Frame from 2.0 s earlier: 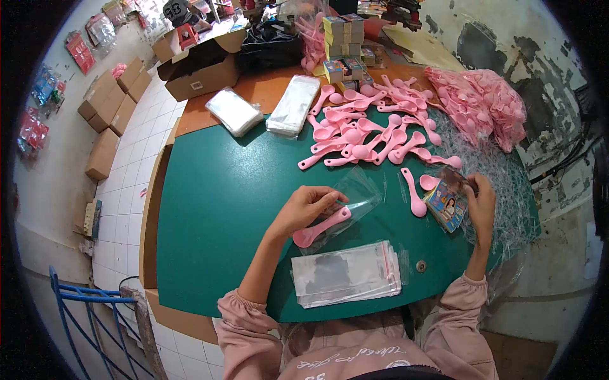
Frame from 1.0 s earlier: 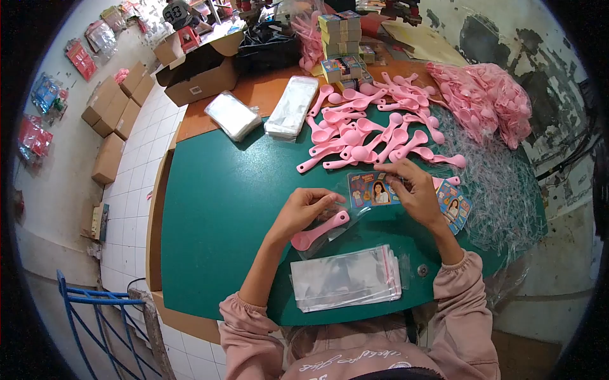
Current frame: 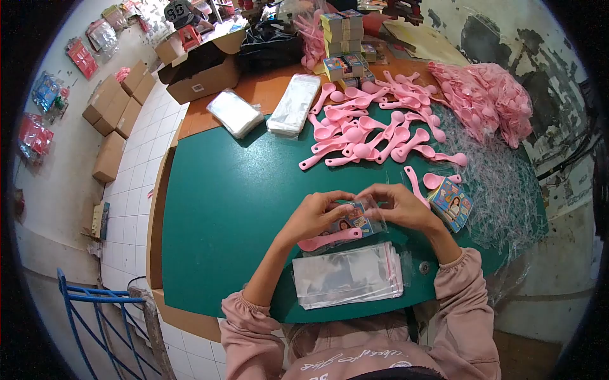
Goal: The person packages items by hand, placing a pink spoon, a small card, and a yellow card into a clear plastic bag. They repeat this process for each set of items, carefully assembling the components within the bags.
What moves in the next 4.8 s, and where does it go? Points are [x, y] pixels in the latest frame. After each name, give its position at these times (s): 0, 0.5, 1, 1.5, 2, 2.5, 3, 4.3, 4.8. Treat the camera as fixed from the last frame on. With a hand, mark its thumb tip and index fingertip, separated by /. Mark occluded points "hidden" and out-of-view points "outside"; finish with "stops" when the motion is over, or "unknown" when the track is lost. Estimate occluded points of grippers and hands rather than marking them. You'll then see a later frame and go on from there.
pink plastic spoon: [329, 238] [341, 222] [349, 216] [348, 216] [346, 215] [349, 209] [352, 213] hidden hidden
clear plastic bag: [350, 224] [350, 212] [338, 206] [338, 205] [338, 205] [338, 202] [340, 195] hidden hidden
picture card with yellow back: [348, 219] [345, 208] [335, 189] [336, 190] [336, 189] [338, 186] [339, 188] hidden hidden
pink plastic spoon: [416, 186] [416, 186] [416, 186] [416, 186] [416, 186] [416, 186] [416, 186] [415, 179] [396, 192]
left hand: [351, 208]/[353, 199] [320, 229]/[325, 199] [323, 222]/[309, 200] [330, 233]/[326, 206] [328, 222]/[337, 217] [320, 216]/[332, 215] [333, 222]/[327, 219] [328, 238]/[328, 224] [356, 240]/[351, 234]
right hand: [364, 213]/[359, 202] [368, 211]/[371, 207] [354, 237]/[347, 217] [339, 251]/[342, 241] [434, 175]/[433, 171] [354, 225]/[356, 211] [356, 213]/[358, 212] [419, 158]/[421, 148] [419, 177]/[420, 165]

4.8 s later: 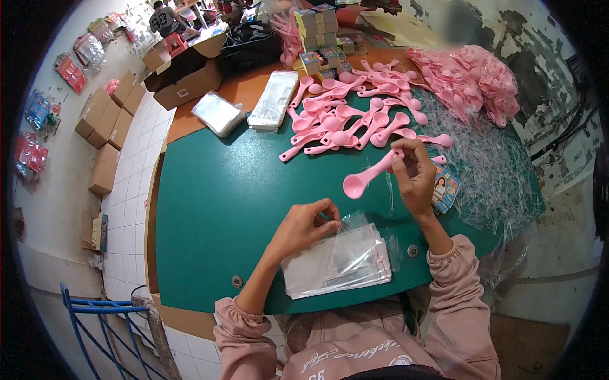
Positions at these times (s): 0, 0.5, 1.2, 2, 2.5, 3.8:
pink plastic spoon: [372, 173] [367, 184] [345, 188] [319, 185] [296, 209] [298, 206]
clear plastic bag: [333, 250] [323, 219] [316, 224] [311, 206] [309, 192] [309, 194]
picture card with yellow back: [444, 188] [444, 188] [444, 188] [444, 188] [438, 183] [352, 148]
left hand: [337, 226]/[332, 220] [322, 203]/[321, 191] [326, 196]/[329, 189] [316, 175]/[331, 184] [308, 161]/[322, 167] [315, 163]/[324, 168]
right hand: [394, 156]/[395, 144] [385, 163]/[386, 157] [369, 169]/[368, 158] [346, 156]/[347, 155] [450, 187]/[454, 177] [370, 139]/[358, 124]

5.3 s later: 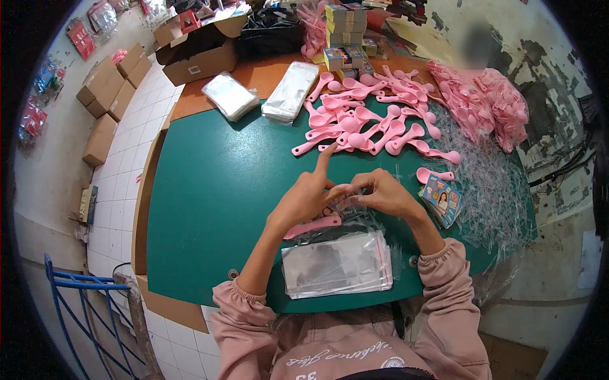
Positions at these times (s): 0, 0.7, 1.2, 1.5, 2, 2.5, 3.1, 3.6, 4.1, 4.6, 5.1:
pink plastic spoon: [313, 226] [338, 206] [344, 198] [344, 198] [343, 199] [342, 200] [347, 189] [345, 197] [339, 198] [150, 177] hidden
clear plastic bag: [328, 216] [350, 197] [334, 188] [332, 187] [332, 186] [329, 188] [335, 181] [330, 176] [326, 176] [143, 183] hidden
picture card with yellow back: [333, 206] [340, 192] [332, 171] [331, 171] [331, 172] [325, 174] [332, 164] [330, 167] [326, 166] [139, 185] hidden
pile of pink spoons: [371, 113] [371, 113] [371, 113] [371, 113] [371, 113] [371, 113] [371, 113] [371, 113] [371, 113] [377, 112] [374, 125]
left hand: [343, 187]/[333, 147] [311, 211]/[312, 171] [316, 195]/[307, 178] [317, 217]/[312, 190] [325, 212]/[323, 188] [323, 209]/[339, 211] [320, 207]/[323, 191] [325, 202]/[317, 195] [318, 202]/[315, 179] [159, 186]/[140, 180] [169, 184]/[153, 183]
right hand: [350, 203]/[347, 195] [358, 192]/[361, 189] [348, 216]/[338, 189] [333, 232]/[332, 219] [332, 233]/[334, 223] [452, 152]/[454, 149] [352, 198]/[354, 193] [350, 191]/[357, 192] [350, 194]/[349, 177] [315, 94]/[315, 83] [322, 121]/[327, 111]

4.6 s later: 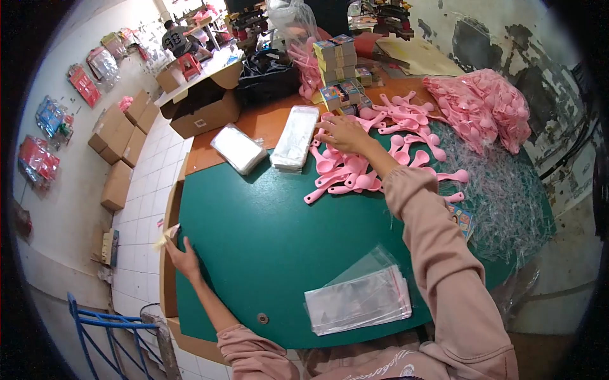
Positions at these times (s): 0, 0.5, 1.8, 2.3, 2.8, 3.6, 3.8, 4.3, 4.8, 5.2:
pile of pink spoons: [381, 144] [380, 159] [372, 195] [388, 190] [394, 187] stops
pink plastic spoon: hidden hidden hidden hidden [387, 256] [395, 251] [389, 253] [368, 271] [337, 292] [339, 292]
clear plastic bag: hidden hidden hidden [355, 300] [358, 296] [349, 294] [347, 291] [349, 290] [355, 279] [354, 279]
left hand: [183, 238]/[163, 234] [192, 236]/[176, 236] [191, 235]/[178, 233] [308, 238]/[300, 234] [342, 280]/[349, 266] [357, 270]/[352, 249] [356, 269]/[353, 247] [360, 266]/[366, 255] [357, 264]/[368, 269] [357, 259]/[369, 265]
right hand: [317, 140]/[316, 128] [328, 166]/[332, 155] [361, 169]/[365, 149] [340, 242]/[323, 216] [385, 257]/[377, 244] [415, 239]/[425, 227] [409, 239]/[426, 228] [388, 250]/[394, 246] [383, 298]/[371, 277] [476, 217]/[483, 208]

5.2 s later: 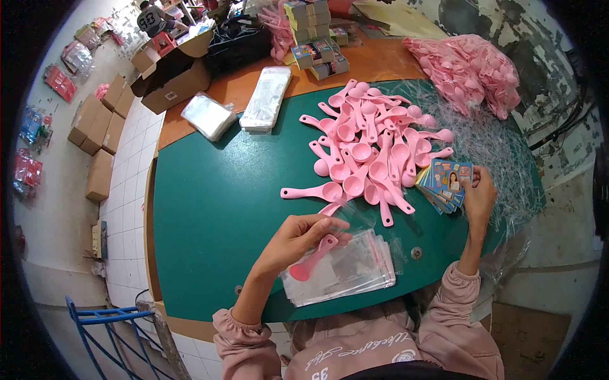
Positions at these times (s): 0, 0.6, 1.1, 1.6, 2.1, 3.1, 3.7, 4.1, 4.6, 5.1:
pink plastic spoon: [313, 258] [312, 259] [312, 260] [318, 269] [341, 256] [339, 249] [340, 246] [342, 251] [350, 259] [354, 266]
clear plastic bag: [330, 243] [329, 245] [328, 247] [336, 262] [352, 251] [329, 238] [328, 236] [328, 239] [336, 249] [335, 246]
picture card with yellow back: [451, 177] [407, 200] [374, 217] [346, 249] [344, 241] [319, 220] [322, 217] [323, 221] [329, 231] [331, 237]
left hand: [330, 221]/[346, 227] [336, 224]/[349, 231] [334, 226]/[342, 234] [349, 253]/[348, 208] [314, 268]/[312, 217] [329, 292]/[307, 257] [319, 271]/[308, 244] [322, 274]/[335, 268] [321, 289]/[330, 282] [335, 288]/[331, 284]
right hand: [463, 179]/[470, 169] [437, 198]/[439, 189] [403, 212]/[406, 203] [354, 249]/[358, 237] [371, 253]/[372, 246] [342, 291]/[343, 281] [414, 291]/[407, 275] [504, 156]/[506, 145] [358, 280]/[358, 267] [362, 273]/[365, 268]

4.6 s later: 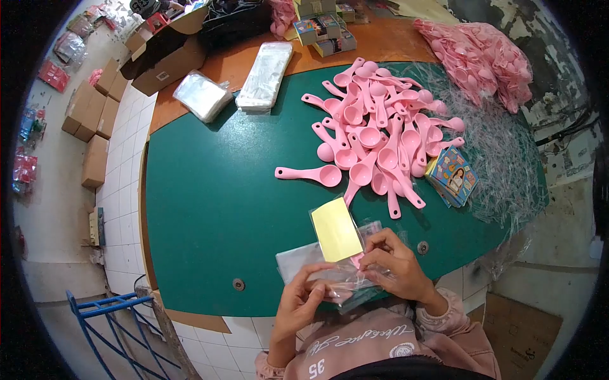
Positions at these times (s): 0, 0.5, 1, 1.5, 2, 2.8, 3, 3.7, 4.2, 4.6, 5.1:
pink plastic spoon: [358, 259] [361, 267] [361, 264] [200, 211] [188, 198] stops
clear plastic bag: [343, 247] [341, 243] [338, 242] [185, 207] [175, 203] stops
picture card with yellow back: [337, 230] [338, 236] [335, 235] [181, 206] [171, 202] stops
pink plastic spoon: [401, 180] [401, 180] [401, 180] [411, 179] [416, 224] [399, 227] [396, 228] [397, 229] [360, 247] [331, 247] [318, 250]
clear plastic bag: hidden hidden hidden [334, 261] [337, 259] [337, 260] [336, 260] [338, 257] [342, 258] [334, 254] [327, 241]
left hand: [324, 285]/[334, 278] [339, 284]/[334, 280] [338, 281]/[334, 270] [221, 231]/[205, 215] [347, 242]/[344, 232] [345, 240]/[338, 222] [346, 241]/[340, 223] [345, 240]/[345, 221] [349, 239]/[355, 220] [342, 233]/[349, 231] [329, 221]/[345, 219]
right hand: [363, 277]/[363, 264] [368, 269]/[371, 264] [366, 266]/[367, 251] [428, 193]/[431, 182] [442, 226]/[447, 215] [426, 224]/[444, 211] [423, 229]/[442, 217] [421, 227]/[442, 215] [377, 235]/[392, 221] [356, 294]/[348, 247] [471, 179]/[478, 170]

